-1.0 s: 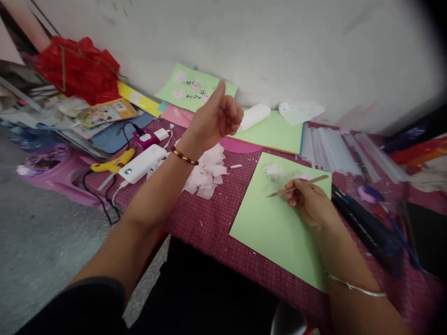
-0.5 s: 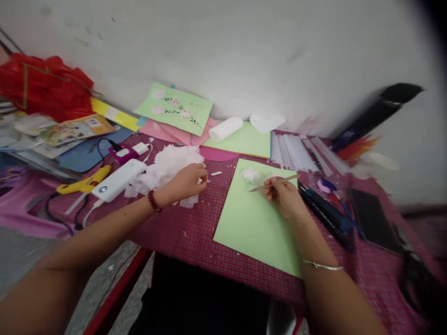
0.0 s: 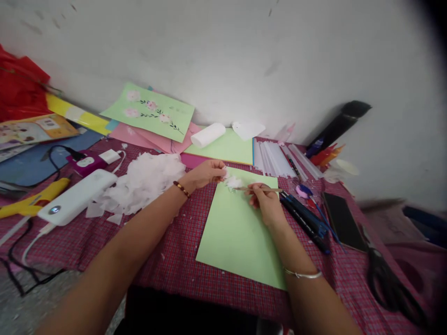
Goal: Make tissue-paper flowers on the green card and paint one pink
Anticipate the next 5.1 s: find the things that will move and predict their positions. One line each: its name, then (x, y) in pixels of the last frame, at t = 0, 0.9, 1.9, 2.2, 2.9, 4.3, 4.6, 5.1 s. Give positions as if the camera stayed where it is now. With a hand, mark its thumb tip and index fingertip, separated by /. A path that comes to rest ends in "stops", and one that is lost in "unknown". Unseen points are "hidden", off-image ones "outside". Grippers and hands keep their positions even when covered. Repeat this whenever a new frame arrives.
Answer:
small white tissue piece: (225, 174) (223, 180) (235, 184) (231, 182) stops
small white tissue piece: hidden hidden hidden hidden hidden hidden (181, 202) (214, 176)
left hand: (227, 174)/(224, 173) (223, 184)/(223, 180) (232, 186)/(234, 187) (226, 177)/(226, 174) (206, 152)/(203, 158) (180, 204)/(190, 199) (181, 203)/(182, 207) (213, 177)/(212, 173)

